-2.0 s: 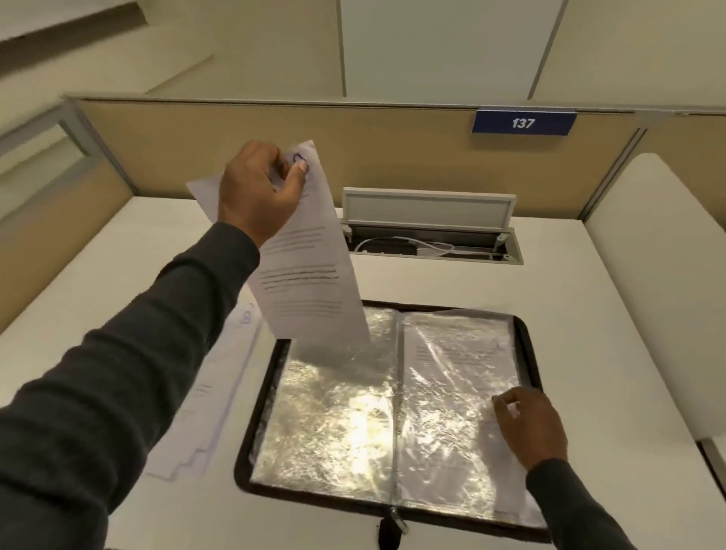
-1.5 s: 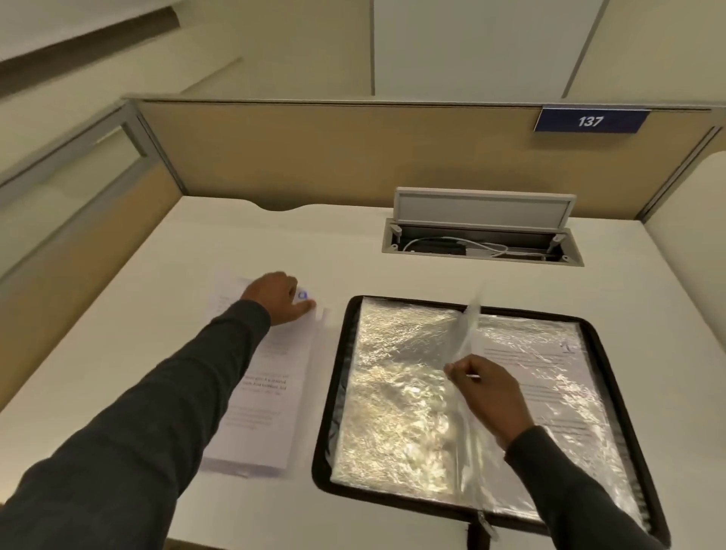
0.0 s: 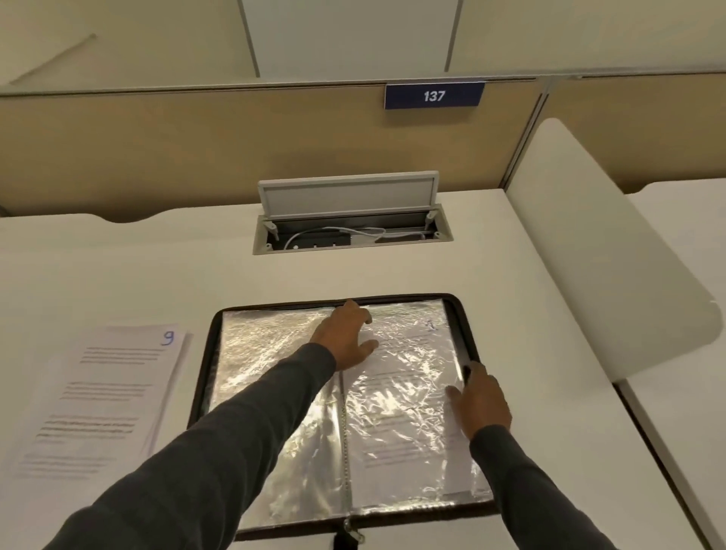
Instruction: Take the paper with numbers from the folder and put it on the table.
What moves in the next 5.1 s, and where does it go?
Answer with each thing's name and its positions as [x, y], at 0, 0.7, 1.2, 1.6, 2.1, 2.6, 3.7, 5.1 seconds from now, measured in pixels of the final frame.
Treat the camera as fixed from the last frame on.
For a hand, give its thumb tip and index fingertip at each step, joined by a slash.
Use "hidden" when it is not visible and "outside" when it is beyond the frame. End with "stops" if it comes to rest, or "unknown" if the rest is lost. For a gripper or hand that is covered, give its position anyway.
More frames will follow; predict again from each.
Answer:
paper sheet numbered 1: [403, 403] [403, 403] [403, 403] [403, 403] [410, 402] [397, 319] [164, 358] [109, 426]
left hand: [377, 342]/[369, 321] [395, 310]/[391, 306] [396, 307]/[395, 306] [397, 305]/[391, 307] [410, 324]/[404, 328] [390, 276]/[382, 264] [188, 252]/[166, 266] [288, 425]/[250, 382]
right hand: [450, 386]/[467, 367] [466, 378]/[459, 375] [465, 381]/[459, 380] [464, 382]/[460, 383] [465, 383]/[461, 383] [465, 393]/[459, 386] [418, 404]/[446, 369] [374, 426]/[399, 385]

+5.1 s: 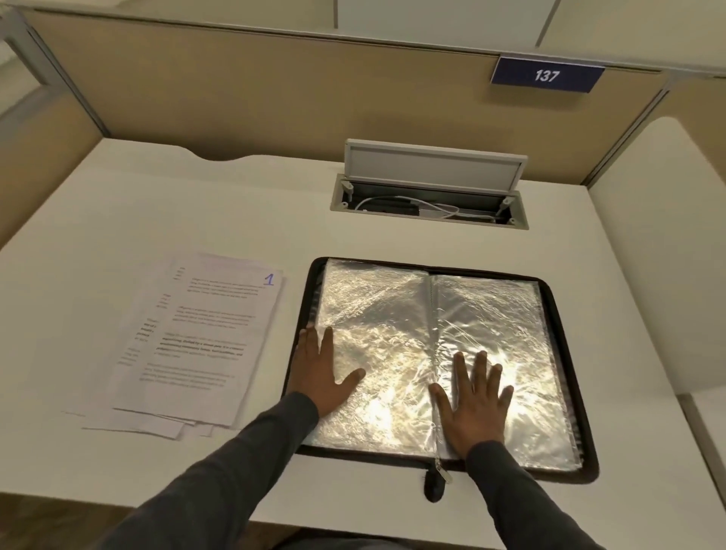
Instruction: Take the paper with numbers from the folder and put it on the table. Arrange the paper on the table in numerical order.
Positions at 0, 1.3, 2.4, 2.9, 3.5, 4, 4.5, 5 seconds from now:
paper sheet numbered 1: [202, 336] [202, 336] [187, 337] [166, 315] [126, 281] [152, 285] [152, 288] [120, 300]
stack of numbered papers: [193, 344] [193, 344] [184, 341] [166, 314] [126, 281] [152, 285] [152, 288] [119, 300]
left hand: [364, 367]/[325, 324] [150, 328]/[106, 319] [141, 322]/[135, 321] [111, 325]/[112, 299] [84, 300]/[57, 277] [102, 311]/[85, 294] [98, 306]/[82, 289] [45, 270]/[44, 264]
right hand: [440, 385]/[465, 354] [232, 344]/[276, 322] [211, 338]/[248, 322] [213, 310]/[233, 307] [166, 291]/[169, 266] [185, 298]/[187, 276] [198, 294]/[194, 280] [190, 276]/[185, 274]

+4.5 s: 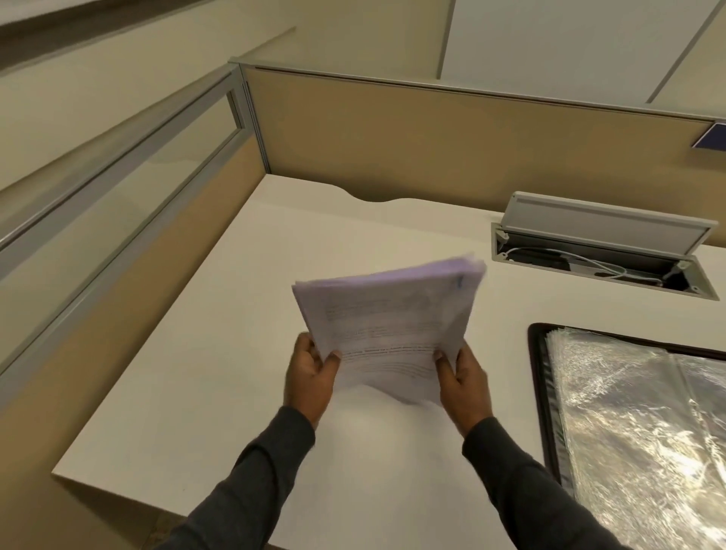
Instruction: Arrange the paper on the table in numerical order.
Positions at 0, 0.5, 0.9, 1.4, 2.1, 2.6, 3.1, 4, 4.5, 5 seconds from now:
paper sheet numbered 9: hidden hidden hidden hidden hidden hidden [456, 398] [380, 335] [377, 337] [375, 338]
paper sheet numbered 1: [388, 338] [381, 352] [381, 342] [388, 357] [444, 405] [467, 424] [369, 354] [294, 263] [279, 233] [273, 229]
stack of numbered papers: [388, 338] [381, 352] [381, 342] [388, 357] [444, 405] [467, 424] [446, 402] [400, 362] [397, 364] [394, 366]
left hand: [338, 351]/[331, 334] [321, 316]/[326, 312] [304, 342]/[305, 331] [310, 351]/[315, 337] [400, 346]/[366, 315] [405, 413]/[399, 427] [310, 355]/[318, 360] [313, 282]/[293, 257] [297, 248]/[279, 227] [322, 281]/[313, 283]
right hand: [435, 349]/[433, 335] [449, 335]/[440, 332] [459, 343]/[454, 328] [466, 369]/[457, 352] [480, 436]/[471, 421] [502, 444]/[494, 431] [476, 414]/[473, 407] [423, 368]/[434, 385] unknown

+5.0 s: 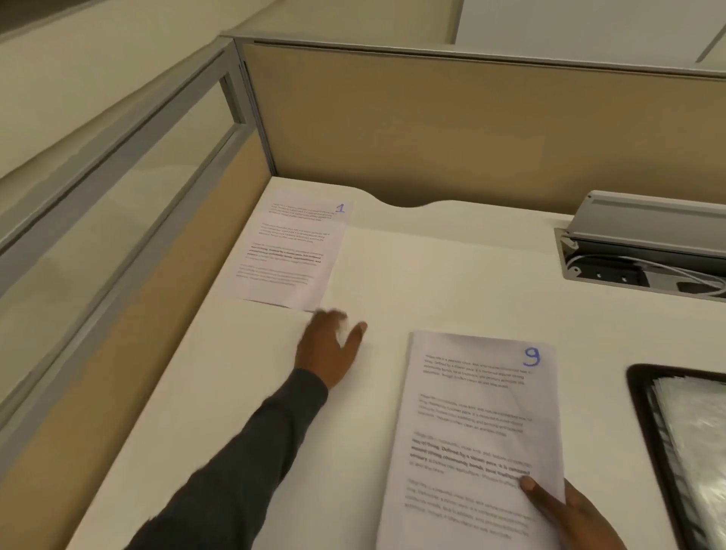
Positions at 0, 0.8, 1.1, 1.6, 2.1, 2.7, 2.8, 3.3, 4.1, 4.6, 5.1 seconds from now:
paper sheet numbered 9: [474, 448] [423, 511] [395, 507] [456, 523] [435, 506] stops
paper sheet numbered 8: hidden [523, 515] [567, 503] [602, 517] [504, 517] [344, 474] [329, 473] stops
paper sheet numbered 2: hidden hidden hidden hidden hidden [491, 509] [497, 504] [514, 481] [405, 326] [390, 269] [392, 264]
paper sheet numbered 6: hidden hidden hidden hidden hidden hidden hidden hidden [502, 462] [498, 441] [507, 431]
stack of numbered papers: [474, 448] [556, 548] [605, 538] outside outside [500, 520] [505, 515] [521, 490] [490, 451] [493, 441] [499, 433]
left hand: [363, 326]/[348, 325] [362, 505]/[354, 535] [343, 503]/[328, 507] [472, 546]/[416, 472] [454, 521]/[437, 536] [286, 467]/[279, 507] [271, 464]/[267, 501] [423, 488]/[400, 492] [340, 330]/[342, 344] [347, 256]/[336, 263] [412, 284]/[389, 300]
right hand: [521, 481]/[513, 459] outside/[588, 544] outside/[658, 548] outside outside [558, 542]/[536, 520] [564, 537]/[544, 514] [583, 516]/[565, 495] [540, 460]/[529, 453] [563, 481]/[538, 459] [553, 462]/[541, 452]

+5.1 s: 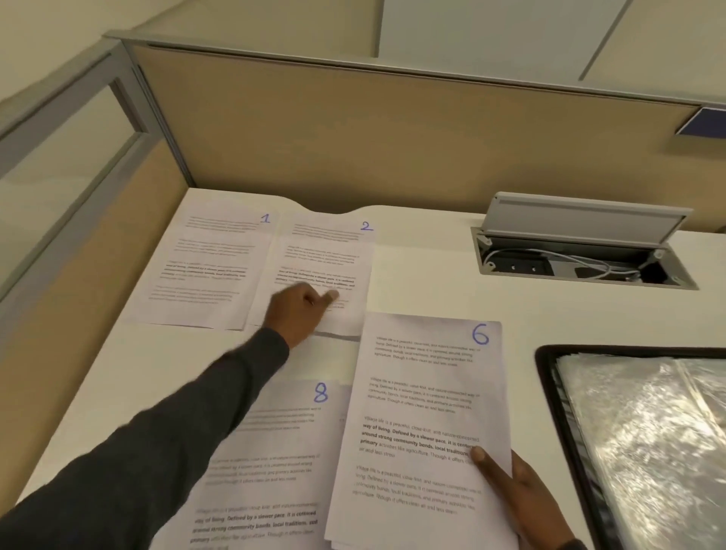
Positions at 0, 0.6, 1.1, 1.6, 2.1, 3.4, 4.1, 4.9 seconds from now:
paper sheet numbered 6: [425, 429] [446, 450] [361, 387] [159, 456] [135, 486] [131, 457] stops
paper sheet numbered 3: hidden hidden [503, 459] [485, 469] [472, 479] [494, 488] [408, 287] [422, 280]
stack of numbered papers: [425, 429] [455, 452] [492, 456] [475, 463] [464, 469] [479, 477] [480, 461] [486, 453]
left hand: [336, 293]/[314, 311] [382, 417]/[373, 429] [328, 370]/[328, 385] [105, 437]/[101, 453] [212, 462]/[178, 445] [388, 463]/[389, 481] [346, 285]/[347, 286] [388, 286]/[359, 263]
right hand: [471, 450]/[463, 440] [505, 464]/[494, 455] [529, 471]/[516, 459] [515, 467]/[503, 458] [515, 481]/[491, 459] [532, 483]/[517, 472] [538, 468]/[506, 455] [558, 467]/[521, 453]

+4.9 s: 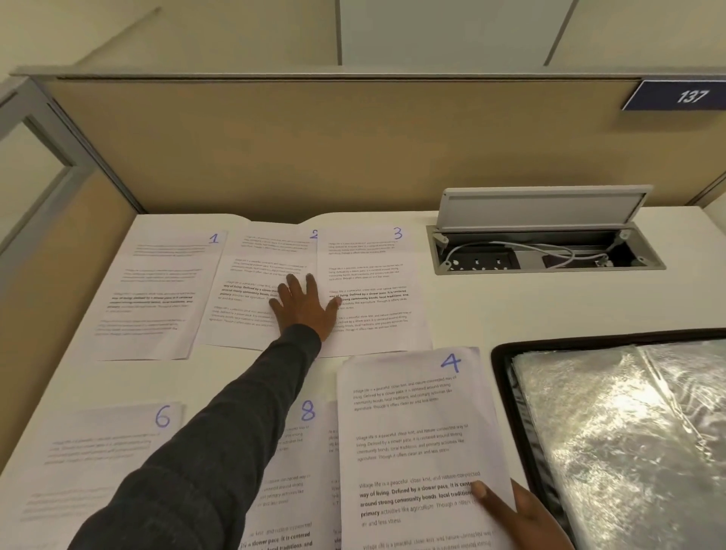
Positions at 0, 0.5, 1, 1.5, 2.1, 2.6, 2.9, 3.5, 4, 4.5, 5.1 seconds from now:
paper sheet numbered 4: [422, 471] [440, 428] [400, 310] [431, 296] stops
paper sheet numbered 5: hidden hidden [441, 455] [423, 469] [426, 481] [353, 549] outside [355, 434] [510, 301] [529, 294] [554, 301]
stack of numbered papers: [422, 471] [441, 432] [440, 455] [421, 470] [425, 479] [361, 531] [348, 543] outside [453, 487] [485, 467] [476, 485]
left hand: [337, 297]/[308, 277] [381, 366]/[362, 376] [348, 269]/[348, 284] [388, 256]/[368, 262] [361, 394]/[337, 394] [278, 507]/[264, 546] [253, 518]/outside [288, 403]/[286, 422] [455, 296]/[444, 301] [481, 277]/[461, 283] [440, 346]/[414, 338]
right hand: [483, 486]/[465, 465] [486, 442]/[477, 428] [485, 453]/[477, 441] [476, 503]/[467, 476] [475, 495]/[459, 474] [413, 536]/[406, 513] [398, 547]/[392, 520] outside/[441, 514] [482, 525]/[481, 510] [505, 504]/[500, 497] [528, 487]/[518, 472]

